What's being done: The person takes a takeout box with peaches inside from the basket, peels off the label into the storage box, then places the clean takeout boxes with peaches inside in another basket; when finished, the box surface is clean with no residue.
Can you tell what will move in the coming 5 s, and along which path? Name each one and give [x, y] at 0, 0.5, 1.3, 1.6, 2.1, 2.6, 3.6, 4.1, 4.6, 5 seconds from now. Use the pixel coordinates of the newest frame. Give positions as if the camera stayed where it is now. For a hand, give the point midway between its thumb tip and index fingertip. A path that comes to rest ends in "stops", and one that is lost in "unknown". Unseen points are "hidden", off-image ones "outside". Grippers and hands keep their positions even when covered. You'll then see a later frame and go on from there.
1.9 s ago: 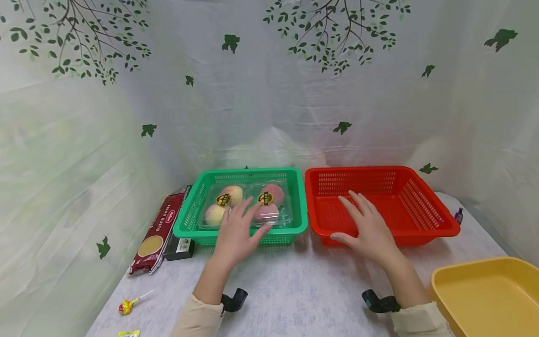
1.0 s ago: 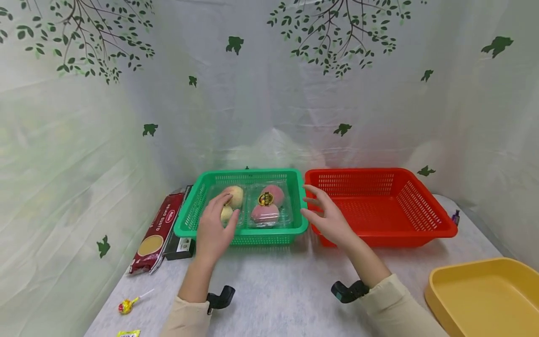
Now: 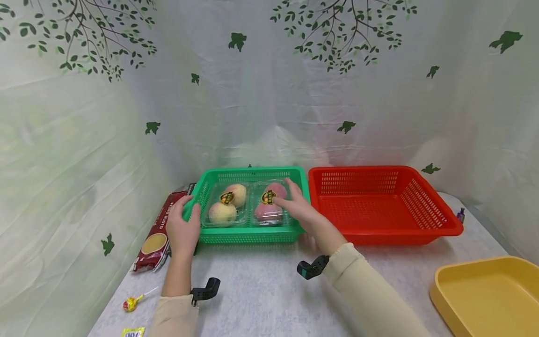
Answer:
clear box of pink peaches: [271, 202] [271, 202] [269, 199] [268, 199] [270, 199] [271, 189] [310, 202] [323, 217] [337, 248] [336, 272]
black and gold label sticker: [269, 198] [266, 197] [261, 194] [260, 195] [262, 192] [267, 180] [309, 193] [326, 210] [344, 243] [342, 265]
left hand: [188, 200] [183, 206] [183, 209] [183, 209] [183, 210] [183, 210] [181, 210] [186, 206] stops
right hand: [273, 187] [270, 193] [268, 190] [267, 190] [270, 189] [278, 180] [327, 199] [345, 217] [363, 242] [360, 261]

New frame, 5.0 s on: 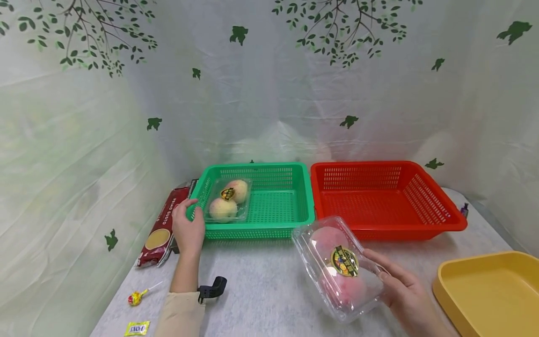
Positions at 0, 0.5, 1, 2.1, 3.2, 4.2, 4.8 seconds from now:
clear box of pink peaches: [339, 268] [332, 279] [329, 280] [330, 281] [330, 280] [319, 269] [322, 267]
black and gold label sticker: [344, 261] [335, 274] [331, 272] [328, 276] [327, 274] [312, 258] [314, 257]
left hand: [190, 203] [190, 204] [190, 203] [207, 195] [299, 281] [280, 250] [282, 242]
right hand: [363, 257] [354, 264] [350, 268] [342, 247] [332, 246] [353, 244] [348, 237]

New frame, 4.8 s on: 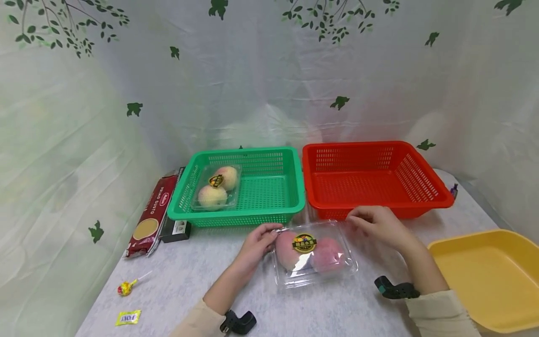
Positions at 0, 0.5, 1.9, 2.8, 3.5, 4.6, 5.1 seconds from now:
black and gold label sticker: [304, 243] [304, 245] [309, 254] [368, 228] [438, 238] [444, 275] [444, 275]
right hand: [338, 223] [307, 232] [298, 244] [360, 220] [428, 228] [440, 257] [441, 216]

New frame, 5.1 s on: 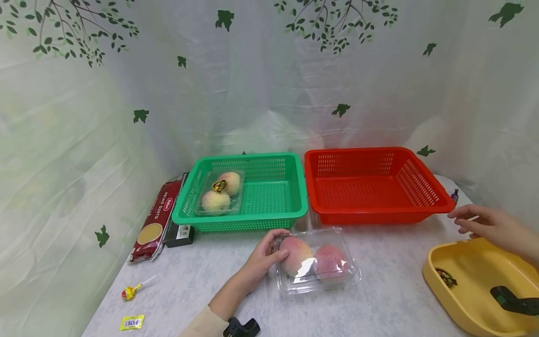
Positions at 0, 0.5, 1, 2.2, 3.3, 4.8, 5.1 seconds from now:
clear box of pink peaches: [316, 261] [317, 262] [318, 268] [329, 257] [345, 173] [382, 190] [384, 190]
left hand: [281, 241] [282, 242] [282, 247] [291, 238] [321, 162] [362, 197] [362, 193]
right hand: [442, 220] [420, 191] [417, 192] [418, 195] stops

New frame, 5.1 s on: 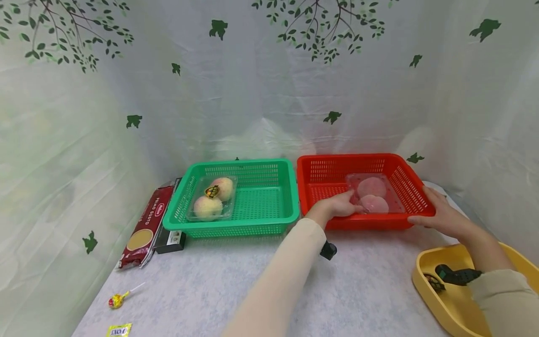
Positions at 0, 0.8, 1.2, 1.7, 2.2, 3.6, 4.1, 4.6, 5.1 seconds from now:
clear box of yellow peaches: [213, 198] [213, 198] [213, 198] [213, 198] [213, 198] [211, 199] [214, 198] [225, 196] [228, 198]
left hand: [353, 199] [333, 191] [283, 199] [199, 194] [177, 200] [168, 209] stops
right hand: [404, 202] [405, 203] [397, 197] [341, 186] [285, 185] [215, 201] [220, 199] [227, 190] [233, 192]

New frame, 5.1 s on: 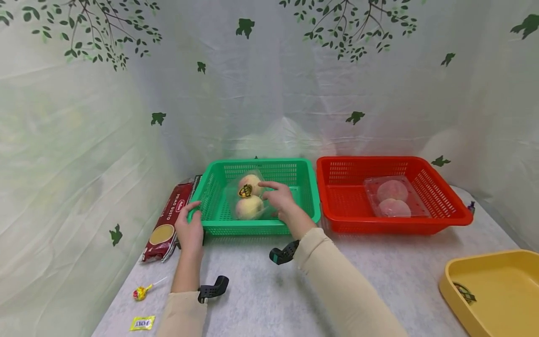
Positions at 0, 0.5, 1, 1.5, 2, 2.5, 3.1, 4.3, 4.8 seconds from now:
clear box of yellow peaches: [249, 197] [251, 186] [262, 184] [290, 199] [322, 232] [339, 266] [339, 275] [324, 276] [325, 278]
left hand: [190, 206] [191, 206] [191, 205] [189, 205] [191, 205] [192, 205] [192, 205] [238, 236] [294, 279]
right hand: [253, 191] [260, 181] [278, 179] [311, 196] [345, 223] [359, 250] [357, 260] [330, 236] [313, 237]

